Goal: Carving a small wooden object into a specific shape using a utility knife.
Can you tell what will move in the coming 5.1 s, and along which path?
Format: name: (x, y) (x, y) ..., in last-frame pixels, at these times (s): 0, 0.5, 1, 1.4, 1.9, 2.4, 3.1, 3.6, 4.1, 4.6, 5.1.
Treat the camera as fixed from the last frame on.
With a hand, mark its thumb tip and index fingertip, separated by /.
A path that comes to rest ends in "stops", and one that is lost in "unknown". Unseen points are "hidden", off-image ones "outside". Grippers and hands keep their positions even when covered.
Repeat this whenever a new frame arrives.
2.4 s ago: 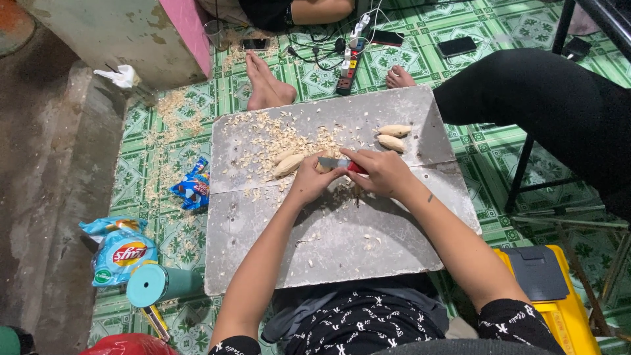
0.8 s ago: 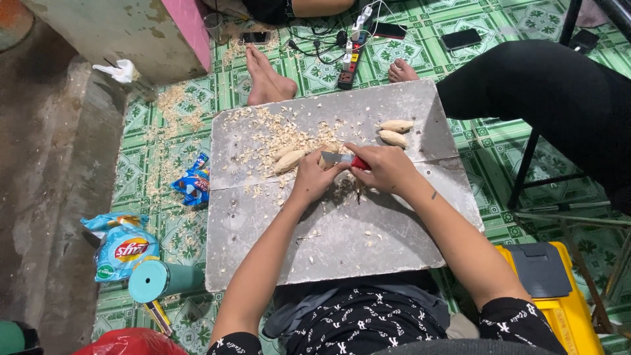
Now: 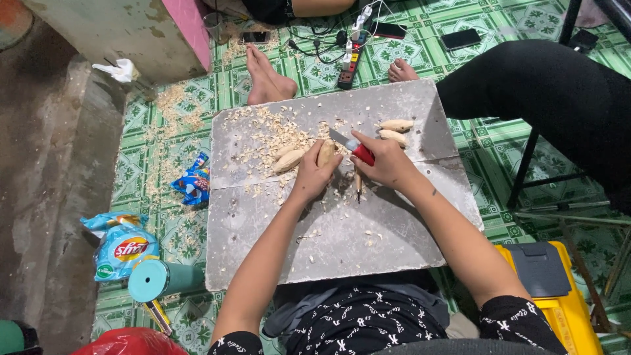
red-handled utility knife: (352, 146) (343, 160) (342, 161) (348, 149) (342, 164) (343, 160) (343, 162) (342, 166) (349, 153) (343, 163) (344, 159)
left hand: (339, 157)/(333, 154) (345, 167)/(334, 160) (350, 166)/(331, 171) (349, 162)/(332, 162) (351, 170)/(340, 167) (353, 165)/(332, 170) (351, 170)/(335, 168) (355, 175)/(335, 174) (356, 173)/(335, 174) (352, 173)/(340, 168) (356, 166)/(332, 173)
right hand: (357, 162)/(351, 131) (349, 172)/(340, 146) (354, 171)/(339, 143) (354, 161)/(348, 132) (351, 175)/(340, 148) (352, 170)/(342, 143) (352, 173)/(341, 148) (353, 175)/(340, 150) (354, 165)/(349, 139) (354, 175)/(344, 150) (354, 170)/(349, 147)

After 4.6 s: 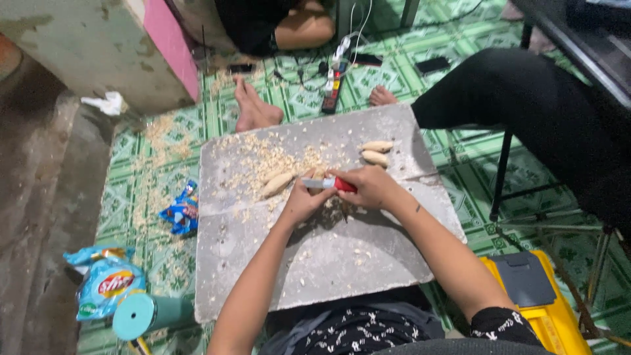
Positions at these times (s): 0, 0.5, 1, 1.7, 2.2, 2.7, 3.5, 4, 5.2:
left hand: (338, 193)/(326, 188) (342, 186)/(319, 193) (340, 184)/(324, 180) (338, 185)/(321, 188) (343, 193)/(324, 192) (337, 184)/(321, 188) (341, 190)/(323, 195) (332, 185)/(323, 174) (335, 179)/(317, 187)

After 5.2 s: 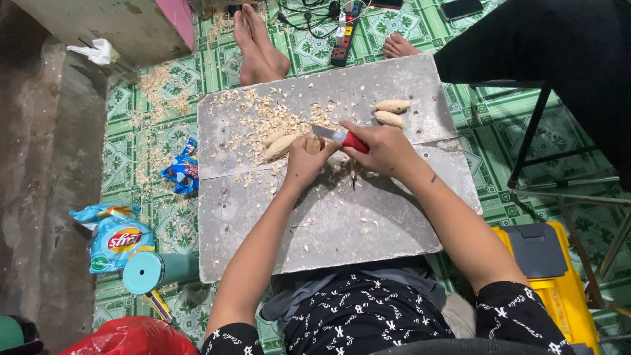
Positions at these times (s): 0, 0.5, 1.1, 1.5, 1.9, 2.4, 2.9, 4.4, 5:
red-handled utility knife: (340, 137) (335, 150) (336, 146) (336, 148) (336, 146) (335, 151) (338, 147) (337, 145) (338, 139)
left hand: (343, 143)/(324, 151) (346, 156)/(331, 144) (347, 151)/(333, 143) (346, 159)/(330, 151) (348, 156)/(332, 147) (339, 157)/(328, 145) (347, 155)/(330, 148) (346, 154)/(328, 157) (346, 150)/(326, 152)
right hand: (347, 150)/(340, 123) (349, 160)/(335, 135) (350, 159)/(337, 133) (350, 159)/(336, 133) (349, 159)/(337, 134) (349, 162)/(337, 138) (350, 157)/(339, 131) (349, 156)/(338, 132) (349, 151)/(341, 126)

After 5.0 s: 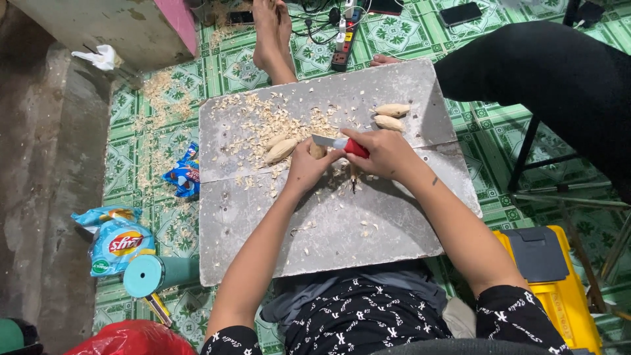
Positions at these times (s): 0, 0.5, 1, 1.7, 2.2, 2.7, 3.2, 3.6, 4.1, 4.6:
red-handled utility knife: (340, 144) (337, 152) (343, 139) (346, 131) (345, 133) (341, 138) (336, 155) (348, 143) (343, 149) (339, 152)
small carved wooden piece: (317, 149) (325, 150) (322, 150) (323, 149) (325, 146) (316, 143) (312, 140) (307, 138) (311, 140) (324, 147)
left hand: (348, 154)/(328, 157) (350, 159)/(329, 163) (352, 153)/(327, 163) (335, 158)/(333, 149) (329, 156)/(332, 138) (334, 153)/(323, 135) (332, 149)/(317, 131) (324, 147)/(311, 126) (325, 153)/(314, 124) (347, 164)/(336, 141)
right hand: (351, 156)/(343, 131) (350, 164)/(339, 140) (351, 153)/(345, 129) (348, 144)/(345, 117) (348, 144)/(345, 119) (345, 150)/(341, 125) (345, 167)/(337, 145) (358, 155)/(353, 134) (351, 158)/(346, 137) (349, 164)/(337, 140)

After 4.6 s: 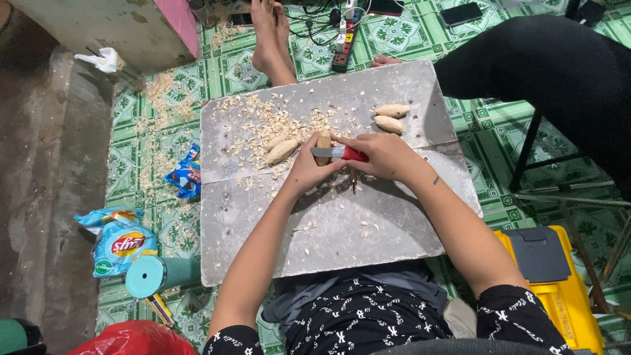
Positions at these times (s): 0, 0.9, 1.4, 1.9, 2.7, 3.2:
left hand: (346, 164)/(336, 141) (348, 160)/(327, 160) (346, 157)/(325, 158) (346, 150)/(328, 152) (346, 156)/(328, 155) (342, 149)/(328, 148)

